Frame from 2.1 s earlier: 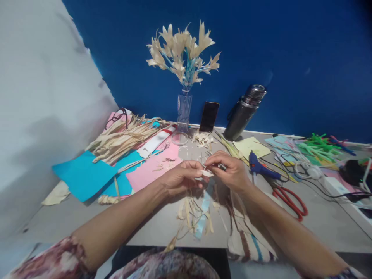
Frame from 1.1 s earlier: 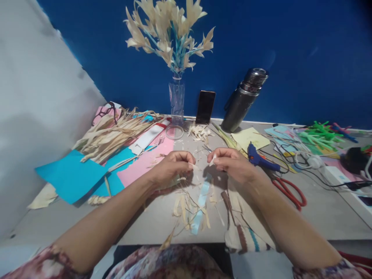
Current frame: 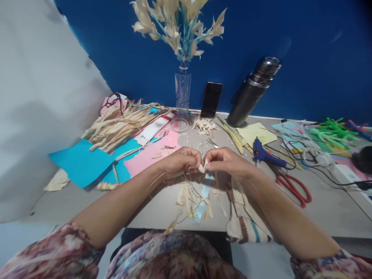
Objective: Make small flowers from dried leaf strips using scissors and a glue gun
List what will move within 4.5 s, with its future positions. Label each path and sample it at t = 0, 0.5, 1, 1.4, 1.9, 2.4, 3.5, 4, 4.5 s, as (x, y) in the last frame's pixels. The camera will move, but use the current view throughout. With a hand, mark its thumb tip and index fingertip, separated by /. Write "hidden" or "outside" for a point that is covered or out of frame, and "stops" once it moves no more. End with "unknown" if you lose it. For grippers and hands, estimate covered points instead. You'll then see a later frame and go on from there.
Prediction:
small dried leaf petal piece: (202, 167) (201, 163) (201, 158) (201, 161) (201, 160) (203, 157) (202, 152) (201, 157) (203, 157)
left hand: (201, 167)/(200, 168) (199, 165)/(199, 164) (200, 157)/(199, 157) (206, 159)/(201, 162) (206, 155)/(198, 157) (206, 151)/(199, 156) (206, 156)/(201, 155) stops
right hand: (204, 168)/(208, 168) (205, 165)/(205, 166) (204, 164)/(206, 166) (203, 165)/(205, 167) (204, 164)/(206, 166) (206, 161)/(207, 163) (204, 159)/(204, 161) (203, 160)/(204, 163) (206, 160)/(206, 160)

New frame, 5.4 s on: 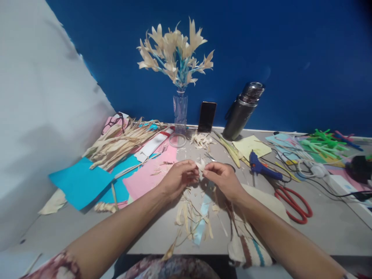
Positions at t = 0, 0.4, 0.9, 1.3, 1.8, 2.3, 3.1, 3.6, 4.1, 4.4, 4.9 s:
small dried leaf petal piece: (201, 167) (196, 159) (204, 169) (204, 169) (204, 169) (205, 167) (202, 168) (201, 167) (201, 168) stops
left hand: (198, 166)/(196, 169) (196, 160)/(192, 163) (189, 158)/(186, 161) (193, 161)/(189, 164) (196, 165)/(193, 167) (197, 171)/(197, 172) (202, 172)/(199, 177) (201, 171)/(198, 170) (196, 164)/(197, 172) (200, 172)/(197, 174) (198, 174)/(198, 174)
right hand: (203, 172)/(203, 174) (206, 168)/(204, 170) (210, 166)/(208, 170) (212, 166)/(211, 170) (209, 163)/(208, 173) (212, 167)/(209, 165) (208, 164)/(205, 163) (201, 173)/(201, 174) (204, 170)/(205, 174) (202, 173)/(203, 173) (202, 172)/(205, 175)

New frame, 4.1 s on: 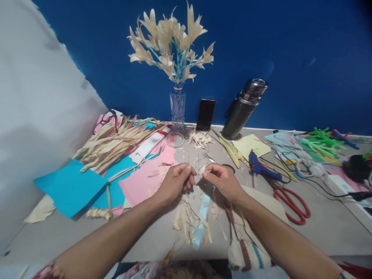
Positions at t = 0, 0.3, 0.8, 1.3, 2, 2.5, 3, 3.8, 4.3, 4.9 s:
left hand: (195, 167)/(196, 175) (199, 176)/(196, 178) (197, 178)/(197, 178) (199, 174)/(195, 176) (197, 174)/(193, 177) (198, 177)/(196, 179) (200, 177)/(197, 178) (195, 170)/(194, 173) (194, 142)/(195, 145) (197, 151)/(193, 154)
right hand: (203, 173)/(205, 177) (201, 176)/(202, 176) (202, 175)/(204, 179) (213, 163)/(213, 166) (211, 137)/(210, 140) (205, 133)/(207, 137) (207, 135)/(207, 139) (204, 132)/(207, 135) (196, 142)/(198, 146) (199, 150)/(201, 152)

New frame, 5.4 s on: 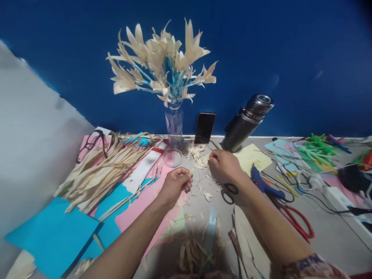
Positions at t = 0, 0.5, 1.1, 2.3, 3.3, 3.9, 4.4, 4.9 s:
small dried leaf petal piece: hidden (207, 154) (198, 180) (197, 174) (197, 177) (199, 178) (192, 173) (197, 173)
left hand: (193, 175)/(189, 177) (190, 174)/(188, 177) (197, 178)/(193, 179) (197, 179)/(192, 177) (199, 180)/(193, 179) (201, 182)/(196, 182) (195, 176)/(191, 178) (198, 178)/(194, 179)
right hand: (213, 158)/(211, 160) (208, 154)/(208, 157) (200, 184)/(199, 178) (200, 178)/(204, 179) (199, 177)/(201, 181) (196, 180)/(200, 181) (213, 166)/(213, 166) (275, 182)/(275, 187)

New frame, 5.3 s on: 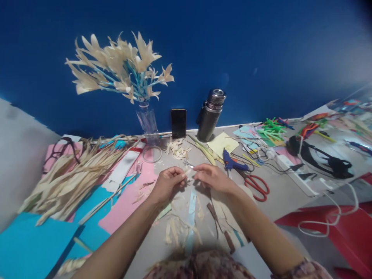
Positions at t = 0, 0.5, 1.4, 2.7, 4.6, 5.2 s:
blue glue gun: (232, 162) (232, 162) (241, 158) (246, 156) (239, 156) (239, 156)
small dried leaf petal piece: (187, 172) (187, 170) (205, 168) (219, 155) stops
left hand: (188, 174)/(184, 176) (187, 173)/(183, 175) (206, 169)/(201, 169) (218, 159)/(218, 155) (217, 156)/(214, 153) (216, 156)/(214, 153)
right hand: (198, 173)/(194, 170) (229, 168)/(226, 167) (243, 164)/(241, 156) (243, 164)/(243, 163) (236, 164)/(233, 169) (235, 165)/(233, 169)

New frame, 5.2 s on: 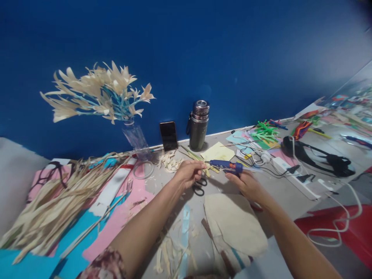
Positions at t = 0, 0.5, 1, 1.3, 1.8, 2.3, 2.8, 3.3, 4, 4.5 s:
blue glue gun: (227, 166) (227, 166) (230, 164) (232, 163) (223, 168) (224, 176) stops
small dried leaf petal piece: (207, 165) (207, 166) (202, 163) (181, 164) (159, 180) (164, 194) (160, 194) (165, 199) (189, 176) (184, 192)
left hand: (206, 168)/(204, 164) (206, 168)/(204, 164) (202, 168)/(199, 165) (182, 172)/(179, 169) (161, 190)/(157, 189) (165, 199)/(162, 197) (160, 193)/(158, 197) (162, 194)/(159, 203) (158, 197)/(156, 194) (165, 194)/(167, 188)

